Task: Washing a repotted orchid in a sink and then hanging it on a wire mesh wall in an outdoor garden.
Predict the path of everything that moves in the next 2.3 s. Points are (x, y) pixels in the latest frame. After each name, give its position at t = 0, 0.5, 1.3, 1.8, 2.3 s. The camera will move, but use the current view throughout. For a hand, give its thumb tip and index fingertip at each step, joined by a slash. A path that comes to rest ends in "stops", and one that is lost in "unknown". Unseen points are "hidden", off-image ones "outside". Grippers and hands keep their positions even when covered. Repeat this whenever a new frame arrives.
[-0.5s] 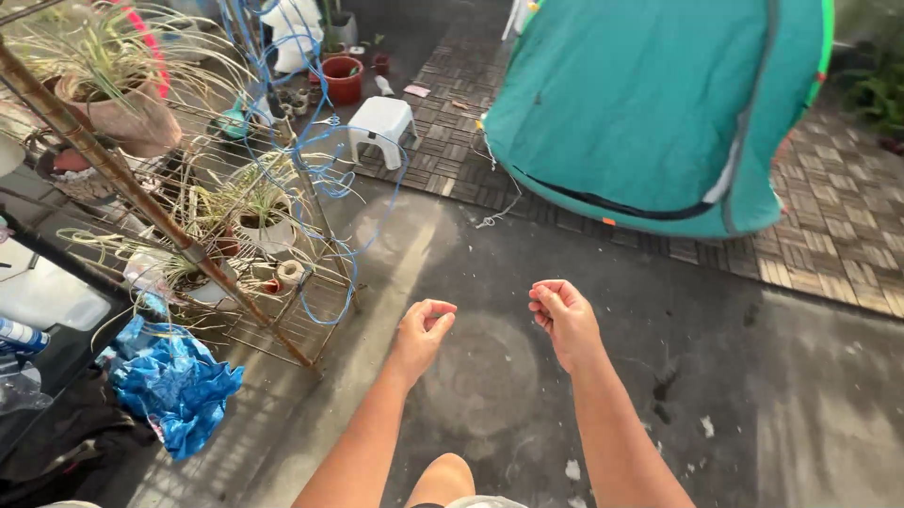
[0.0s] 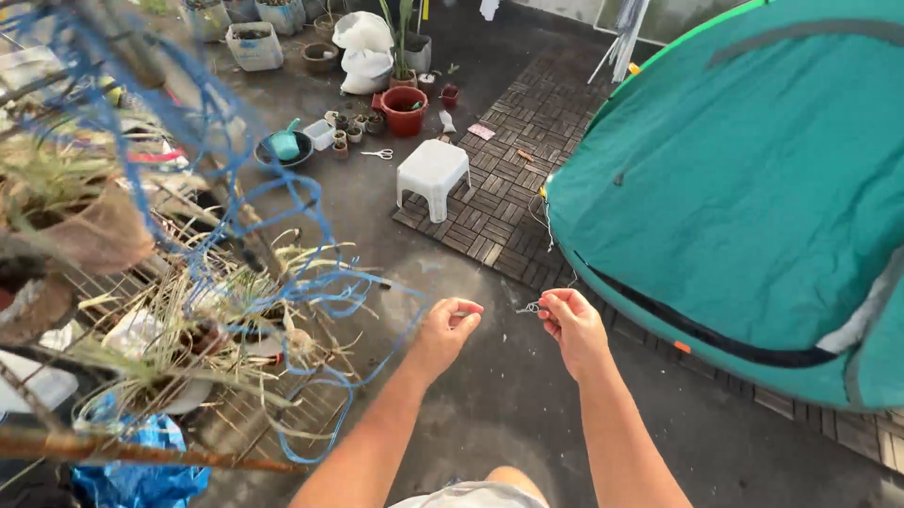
left hand: (477, 318)/(479, 311) (468, 142)/(466, 140) (324, 64)/(323, 67) unknown
right hand: (548, 297)/(545, 295) (507, 119)/(504, 122) (382, 23)/(381, 27) (362, 53)/(377, 65) (357, 53)/(354, 58)

